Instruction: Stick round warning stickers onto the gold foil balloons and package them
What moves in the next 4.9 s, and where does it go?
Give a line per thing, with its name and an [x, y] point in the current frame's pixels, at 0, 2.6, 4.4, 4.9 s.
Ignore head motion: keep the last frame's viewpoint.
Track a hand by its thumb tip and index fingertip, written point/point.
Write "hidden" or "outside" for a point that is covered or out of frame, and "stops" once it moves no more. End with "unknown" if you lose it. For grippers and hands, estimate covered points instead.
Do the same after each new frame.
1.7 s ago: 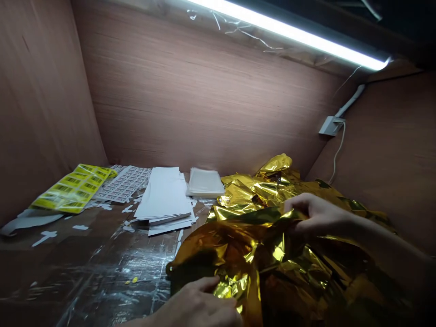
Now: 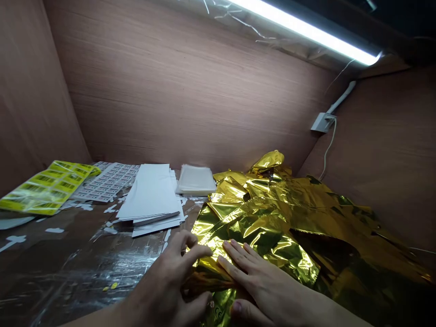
gold foil balloon: [218, 272] [241, 268] [227, 258] [229, 265]
left hand: [201, 287]/[215, 258] outside [207, 293]/[222, 293] [198, 282]/[216, 283]
right hand: [229, 316]/[217, 258] [241, 210]/[240, 211] [242, 235]/[230, 229] [253, 257]/[232, 243]

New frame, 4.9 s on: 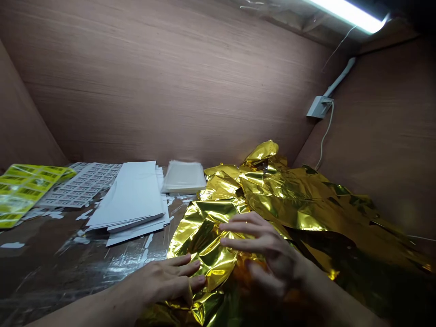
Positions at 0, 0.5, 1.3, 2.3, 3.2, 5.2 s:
gold foil balloon: [215, 272] [207, 269] [211, 255] [213, 254] [196, 266] [218, 211]
right hand: [240, 262]/[216, 249] [223, 274]/[209, 281] [231, 247]/[220, 234] [225, 267]/[219, 239] [215, 285]/[216, 304] [219, 195]/[231, 200]

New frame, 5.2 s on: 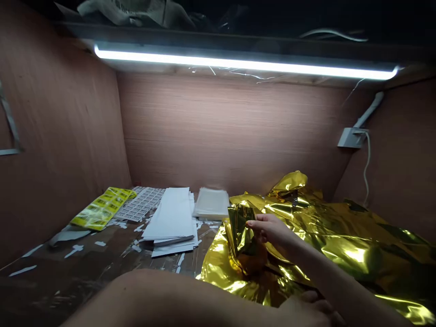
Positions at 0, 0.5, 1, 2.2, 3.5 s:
gold foil balloon: [244, 238] [251, 209] [271, 220] [240, 250] [231, 259]
white folding printed card: [172, 213] [172, 213] [172, 213] [172, 203] [176, 212]
right hand: [245, 222]/[257, 229] [257, 205]/[260, 210] [279, 222]/[280, 219] [248, 244]/[257, 253] [239, 248]/[247, 265]

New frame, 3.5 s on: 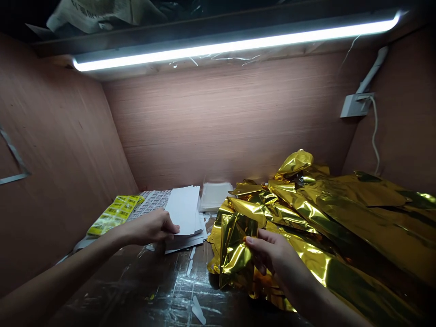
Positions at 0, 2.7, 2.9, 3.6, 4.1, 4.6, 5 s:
gold foil balloon: [237, 247] [250, 283] [247, 288] [254, 280] [247, 281] [251, 283] [247, 283]
white folding printed card: [183, 211] [242, 238] [244, 241] [242, 242] [240, 244] [240, 242] [239, 240]
left hand: [176, 239]/[168, 243] [250, 270]/[239, 259] [248, 265]/[241, 255] [240, 283]/[247, 265] unknown

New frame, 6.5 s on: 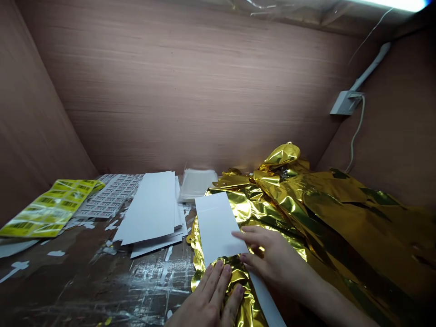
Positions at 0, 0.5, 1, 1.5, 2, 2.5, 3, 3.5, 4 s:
white folding printed card: [222, 238] [229, 237] [234, 285] [239, 301] [231, 264] [228, 235] [227, 248] [260, 206] [249, 213]
left hand: [230, 304]/[242, 285] [230, 308]/[242, 284] [220, 314]/[236, 297] [229, 285]/[219, 253] [217, 245]/[211, 254] [205, 222]/[214, 226] [204, 242]/[213, 241] [200, 231]/[185, 254] [190, 177]/[184, 176]
right hand: [244, 259]/[231, 236] [241, 242]/[237, 248] outside/[234, 267] outside/[217, 240] [245, 260]/[234, 200] [251, 221]/[244, 239] [250, 235]/[245, 254] [272, 203]/[263, 208] [262, 210]/[251, 219]

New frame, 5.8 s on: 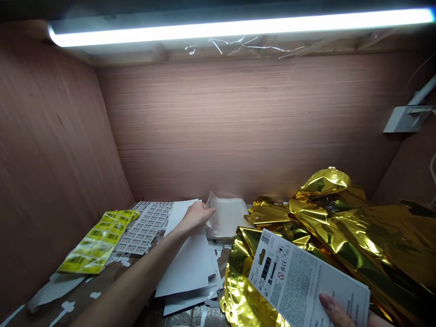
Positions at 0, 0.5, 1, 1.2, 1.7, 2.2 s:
left hand: [215, 208]/[212, 210] [225, 211]/[216, 218] outside/[259, 326] outside/[252, 314] outside outside

